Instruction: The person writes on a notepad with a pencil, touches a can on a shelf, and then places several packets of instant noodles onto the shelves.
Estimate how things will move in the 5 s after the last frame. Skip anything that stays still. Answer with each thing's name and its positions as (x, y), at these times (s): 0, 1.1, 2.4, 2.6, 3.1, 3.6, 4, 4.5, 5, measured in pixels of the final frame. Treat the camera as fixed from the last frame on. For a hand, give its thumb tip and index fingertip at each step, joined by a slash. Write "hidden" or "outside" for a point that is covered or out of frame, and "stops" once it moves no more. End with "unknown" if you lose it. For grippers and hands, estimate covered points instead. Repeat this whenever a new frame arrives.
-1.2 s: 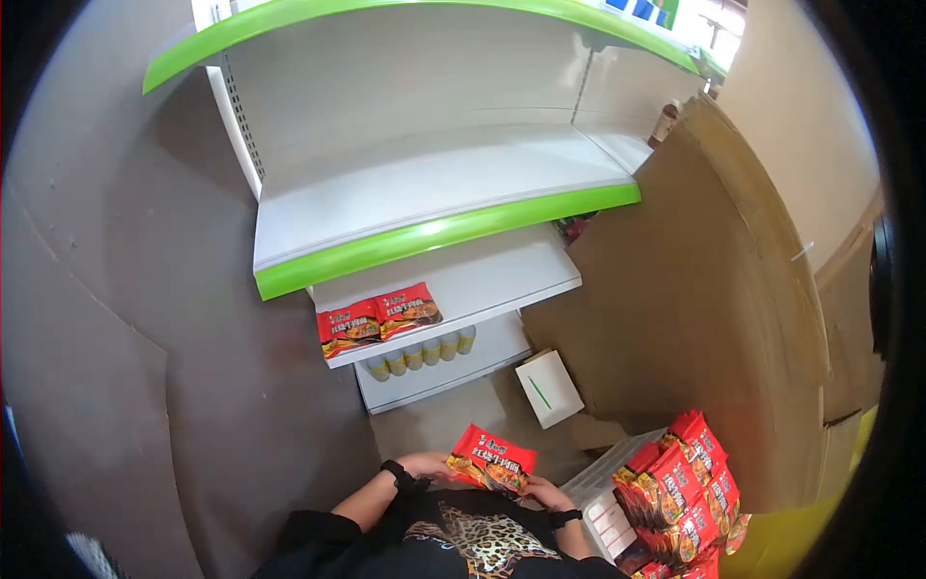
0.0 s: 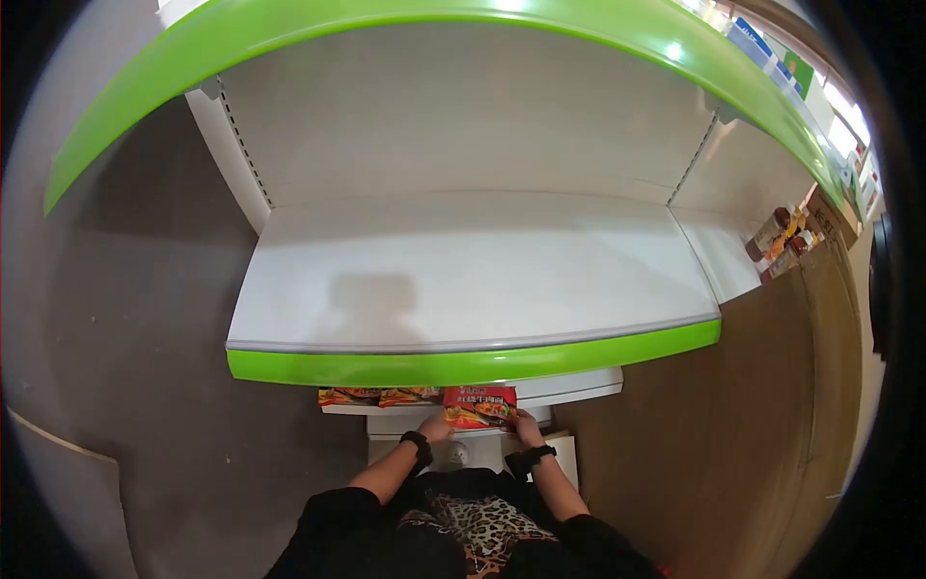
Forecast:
red instant noodle packet: (479, 405) (483, 384) stops
red instant noodle packet: outside outside outside outside outside outside outside outside (425, 551)
left hand: (454, 426)/(458, 418) (444, 418)/(444, 419) (394, 544)/(395, 544) (397, 545)/(395, 549) outside outside outside outside (381, 537)/(381, 537)
right hand: (511, 415)/(505, 410) (507, 403)/(508, 396) outside outside outside outside outside outside outside

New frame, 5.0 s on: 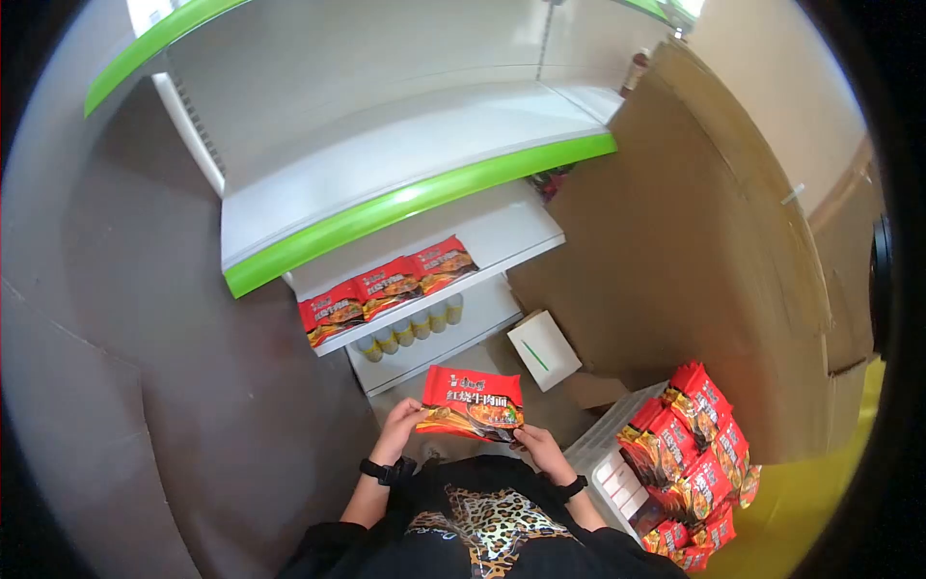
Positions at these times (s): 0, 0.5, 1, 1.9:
red instant noodle packet: (472, 404) (398, 388) (339, 318) (331, 316)
left hand: (425, 410)/(424, 411) (360, 411)/(361, 411) (310, 342)/(315, 341) (320, 359)/(326, 362)
right hand: (517, 430)/(509, 436) (449, 394)/(446, 401) (371, 308)/(368, 314) (402, 343)/(402, 343)

